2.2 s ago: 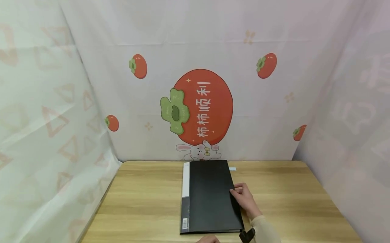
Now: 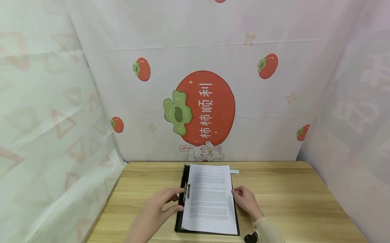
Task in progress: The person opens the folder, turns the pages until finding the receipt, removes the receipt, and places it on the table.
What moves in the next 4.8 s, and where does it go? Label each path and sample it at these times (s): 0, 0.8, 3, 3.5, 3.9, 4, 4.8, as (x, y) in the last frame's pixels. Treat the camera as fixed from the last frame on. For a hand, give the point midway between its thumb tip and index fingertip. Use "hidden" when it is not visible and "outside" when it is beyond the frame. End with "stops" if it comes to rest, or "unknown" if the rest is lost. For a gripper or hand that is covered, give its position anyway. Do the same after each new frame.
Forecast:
printed white page: (210, 198) (210, 198) (207, 196) (204, 192) (200, 192) (200, 193) (197, 191)
left hand: (184, 202) (133, 201) (127, 221) (187, 208) (206, 212) (207, 212) (206, 216)
right hand: (234, 192) (232, 193) (223, 188) (203, 185) (196, 190) stops

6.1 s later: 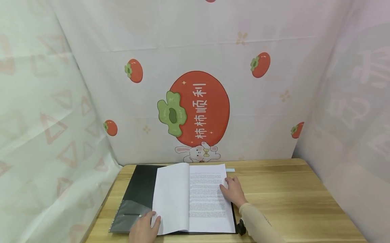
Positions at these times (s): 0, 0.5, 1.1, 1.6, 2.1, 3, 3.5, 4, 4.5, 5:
printed white page: (210, 198) (210, 198) (205, 199) (205, 199) (205, 198) (204, 197) (203, 195) (199, 194) (196, 194) (194, 195)
left hand: (158, 219) (152, 221) (155, 223) (155, 225) (155, 225) (156, 217) (187, 209) (206, 205) (205, 211) (201, 211)
right hand: (224, 183) (225, 183) (224, 183) (224, 182) (224, 184) (220, 182) (203, 180) (192, 182) (190, 183) (193, 176)

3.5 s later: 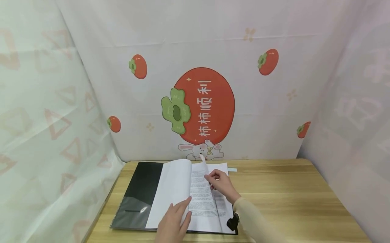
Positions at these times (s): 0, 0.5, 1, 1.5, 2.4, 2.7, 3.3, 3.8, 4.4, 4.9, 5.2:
printed white page: (208, 194) (203, 193) (200, 193) (198, 194) (182, 194) (175, 195) (172, 197) stops
left hand: (191, 207) (210, 204) (209, 210) (205, 211) (175, 210) (167, 214) (161, 217) stops
right hand: (207, 179) (196, 180) (193, 181) (196, 175) (233, 178) (230, 180) (228, 180) (229, 180) stops

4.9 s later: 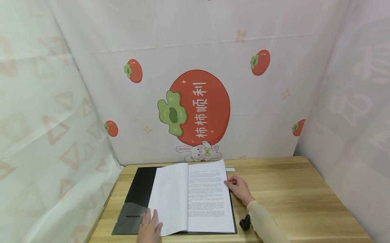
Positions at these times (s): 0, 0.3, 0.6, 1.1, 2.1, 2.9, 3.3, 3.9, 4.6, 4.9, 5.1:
printed white page: (209, 196) (209, 196) (208, 196) (208, 196) (207, 196) (203, 196) (203, 196) (201, 193) (199, 193) stops
left hand: (158, 221) (158, 221) (158, 221) (158, 221) (158, 221) (157, 221) (157, 219) (159, 210) (202, 207) stops
right hand: (227, 183) (226, 183) (225, 182) (226, 182) (225, 181) (219, 180) (212, 181) (202, 180) (192, 181) (190, 181) (189, 181)

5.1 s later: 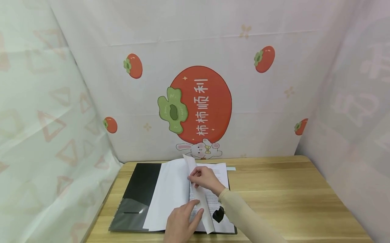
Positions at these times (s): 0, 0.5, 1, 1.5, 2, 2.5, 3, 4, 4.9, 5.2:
printed white page: (199, 194) (196, 193) (193, 195) (189, 195) (184, 196) (180, 195) (175, 196) (170, 197) stops
left hand: (202, 208) (200, 208) (194, 209) (187, 209) (177, 210) (169, 210) (165, 212) (158, 215) (153, 217) (153, 217)
right hand: (189, 180) (189, 180) (206, 181) (225, 183) (227, 182) (228, 181) (228, 180) (225, 182) (226, 187) (227, 187)

